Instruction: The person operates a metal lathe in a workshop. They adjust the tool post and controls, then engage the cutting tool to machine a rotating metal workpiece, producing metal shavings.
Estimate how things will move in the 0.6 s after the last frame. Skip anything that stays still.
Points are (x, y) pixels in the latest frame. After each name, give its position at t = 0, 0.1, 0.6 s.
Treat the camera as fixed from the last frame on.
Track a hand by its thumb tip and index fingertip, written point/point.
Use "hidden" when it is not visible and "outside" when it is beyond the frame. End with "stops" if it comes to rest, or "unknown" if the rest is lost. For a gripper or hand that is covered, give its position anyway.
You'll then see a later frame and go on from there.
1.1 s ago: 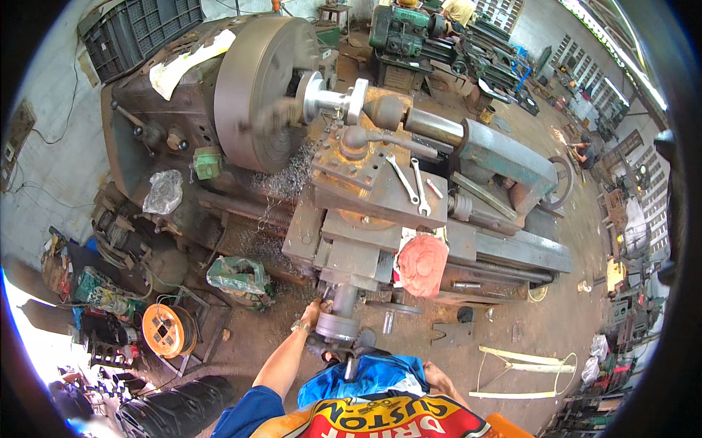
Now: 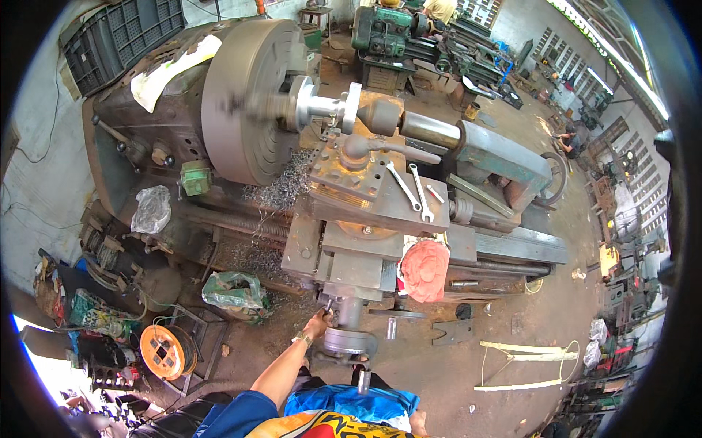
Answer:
left hand: (332, 319)/(327, 315) (333, 318)/(329, 314) (314, 334)/(315, 327)

